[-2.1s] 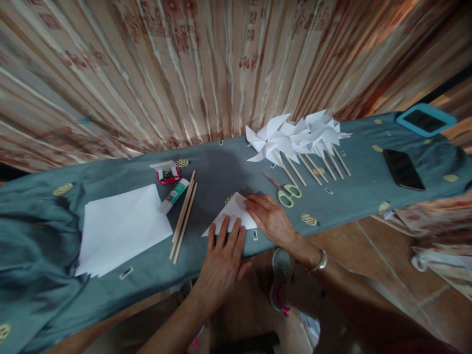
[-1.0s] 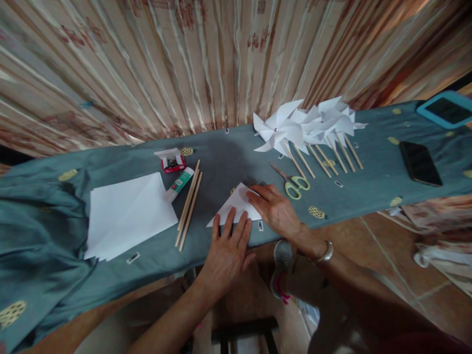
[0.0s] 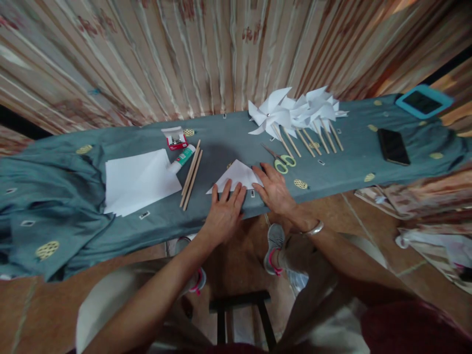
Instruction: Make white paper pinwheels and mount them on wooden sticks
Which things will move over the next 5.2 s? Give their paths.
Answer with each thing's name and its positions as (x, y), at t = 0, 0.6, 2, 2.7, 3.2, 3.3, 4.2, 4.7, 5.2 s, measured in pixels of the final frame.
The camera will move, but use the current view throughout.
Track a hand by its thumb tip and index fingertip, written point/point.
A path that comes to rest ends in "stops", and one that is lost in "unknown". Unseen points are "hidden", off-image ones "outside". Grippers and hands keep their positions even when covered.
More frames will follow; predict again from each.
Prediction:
creased white paper square: (237, 177) (240, 177) (233, 176) (243, 185) (249, 162) (249, 164) (241, 183) (237, 180) (229, 183)
left hand: (241, 212)/(245, 189) (238, 212)/(245, 191) (239, 200)/(242, 187) (239, 198)/(241, 185) (244, 172)/(223, 159) (242, 167)/(225, 156) (234, 204)/(243, 191) (229, 202)/(235, 197) (218, 193)/(219, 184)
right hand: (254, 184)/(254, 168) (256, 197)/(248, 186) (254, 177)/(250, 169) (251, 176)/(249, 170) (251, 176)/(245, 172) (242, 184)/(237, 177) (258, 205)/(245, 189) (254, 190)/(248, 193) (240, 175)/(238, 181)

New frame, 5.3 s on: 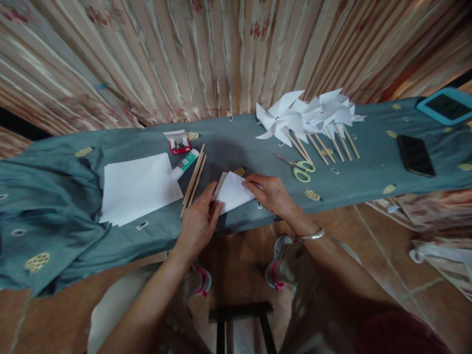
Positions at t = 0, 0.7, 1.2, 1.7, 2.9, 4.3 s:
left hand: (221, 203)/(220, 184) (247, 231)/(246, 204) (246, 230)/(244, 203) (247, 229)/(243, 203) (246, 230)/(244, 204) (241, 226)/(243, 203)
right hand: (244, 183)/(240, 187) (239, 182)/(235, 180) (238, 181)/(234, 180) (239, 181)/(233, 179) (240, 182)/(234, 181) (271, 189)/(261, 173)

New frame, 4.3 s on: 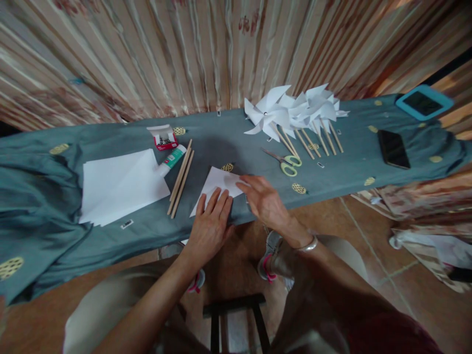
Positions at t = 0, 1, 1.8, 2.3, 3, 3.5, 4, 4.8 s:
creased white paper square: (218, 188) (216, 190) (227, 175) (232, 177) (225, 165) (205, 149) (198, 141) (230, 151)
green-handled scissors: (284, 161) (284, 161) (284, 161) (284, 161) (284, 161) (278, 163) (273, 157) (266, 153)
left hand: (229, 222)/(231, 199) (189, 251)/(192, 230) (210, 201)/(214, 186) (215, 183)/(198, 161) (219, 170)/(215, 168) (207, 162)/(198, 154) (199, 163)/(191, 152) (217, 163)/(214, 160)
right hand: (257, 184)/(248, 169) (244, 189)/(234, 181) (246, 181)/(239, 173) (259, 176)/(248, 176) (278, 169)/(267, 161) (285, 168)/(282, 162) (274, 163)/(270, 160) (256, 162)/(258, 152)

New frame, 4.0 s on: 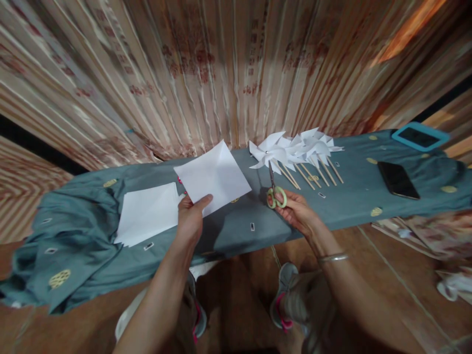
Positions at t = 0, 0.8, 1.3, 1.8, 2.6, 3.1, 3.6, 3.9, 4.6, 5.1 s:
creased white paper square: (213, 179) (237, 185) (244, 189) (237, 193) (202, 169) (207, 172) stops
green-handled scissors: (274, 190) (268, 187) (275, 185) (269, 186) (248, 217) (248, 215) (247, 216) stops
left hand: (213, 196)/(208, 186) (227, 195)/(225, 192) (229, 199)/(228, 195) (224, 201)/(221, 203) (207, 186)/(203, 190) (211, 188)/(206, 191) stops
right hand: (274, 195)/(272, 192) (258, 195)/(261, 186) (263, 197)/(268, 185) (260, 198)/(261, 188) (241, 227)/(236, 218) (243, 227)/(236, 218) (242, 228)/(236, 221) (241, 229)/(236, 221) stops

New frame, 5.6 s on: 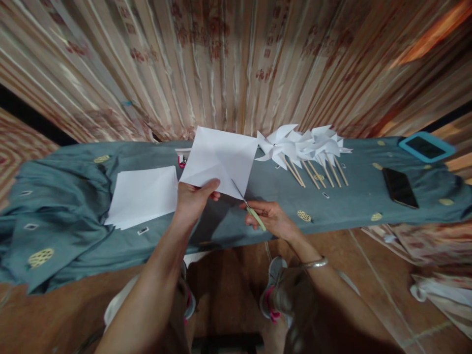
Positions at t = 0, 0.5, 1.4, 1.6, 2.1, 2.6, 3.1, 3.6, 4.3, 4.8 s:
creased white paper square: (219, 161) (223, 164) (229, 169) (230, 168) (230, 168) (232, 169) (232, 169) (232, 170) (231, 171) (209, 159)
green-handled scissors: (249, 206) (249, 206) (251, 206) (251, 205) (252, 205) (252, 205) (252, 205) (252, 205) (252, 206) (265, 209)
left hand: (222, 180)/(215, 181) (225, 182)/(218, 183) (229, 186)/(221, 186) (230, 187)/(223, 187) (231, 188)/(223, 187) (232, 188)/(224, 188) (231, 188)/(224, 187) (232, 189)/(224, 190) (231, 189)/(224, 188) (209, 181)/(202, 183)
right hand: (244, 222)/(239, 210) (244, 221)/(239, 210) (245, 220)/(244, 214) (245, 221)/(245, 216) (244, 221)/(243, 214) (244, 220)/(243, 213) (244, 220)/(247, 216) (244, 220)/(245, 215) (243, 219)/(245, 216) (264, 220)/(255, 213)

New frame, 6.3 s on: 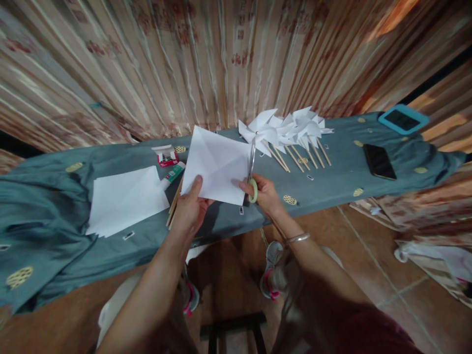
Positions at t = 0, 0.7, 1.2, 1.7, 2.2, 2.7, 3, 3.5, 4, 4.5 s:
creased white paper square: (218, 166) (191, 151) (197, 152) (199, 152) (199, 153) (197, 155) (196, 155) (196, 155) (206, 160) (206, 160)
green-handled scissors: (251, 178) (239, 207) (239, 208) (238, 207) (237, 208) stops
left hand: (205, 175)/(203, 171) (177, 166)/(177, 161) (183, 167)/(184, 163) (184, 169)/(185, 164) (183, 168)/(184, 165) (181, 167)/(183, 165) (180, 167)/(182, 165) (180, 167)/(182, 165) (189, 170)/(188, 168) (189, 171)/(188, 168)
right hand: (238, 185)/(239, 182) (235, 222)/(225, 214) (232, 218)/(224, 214) (230, 218)/(225, 214) (229, 222)/(224, 214) (227, 222)/(224, 215) stops

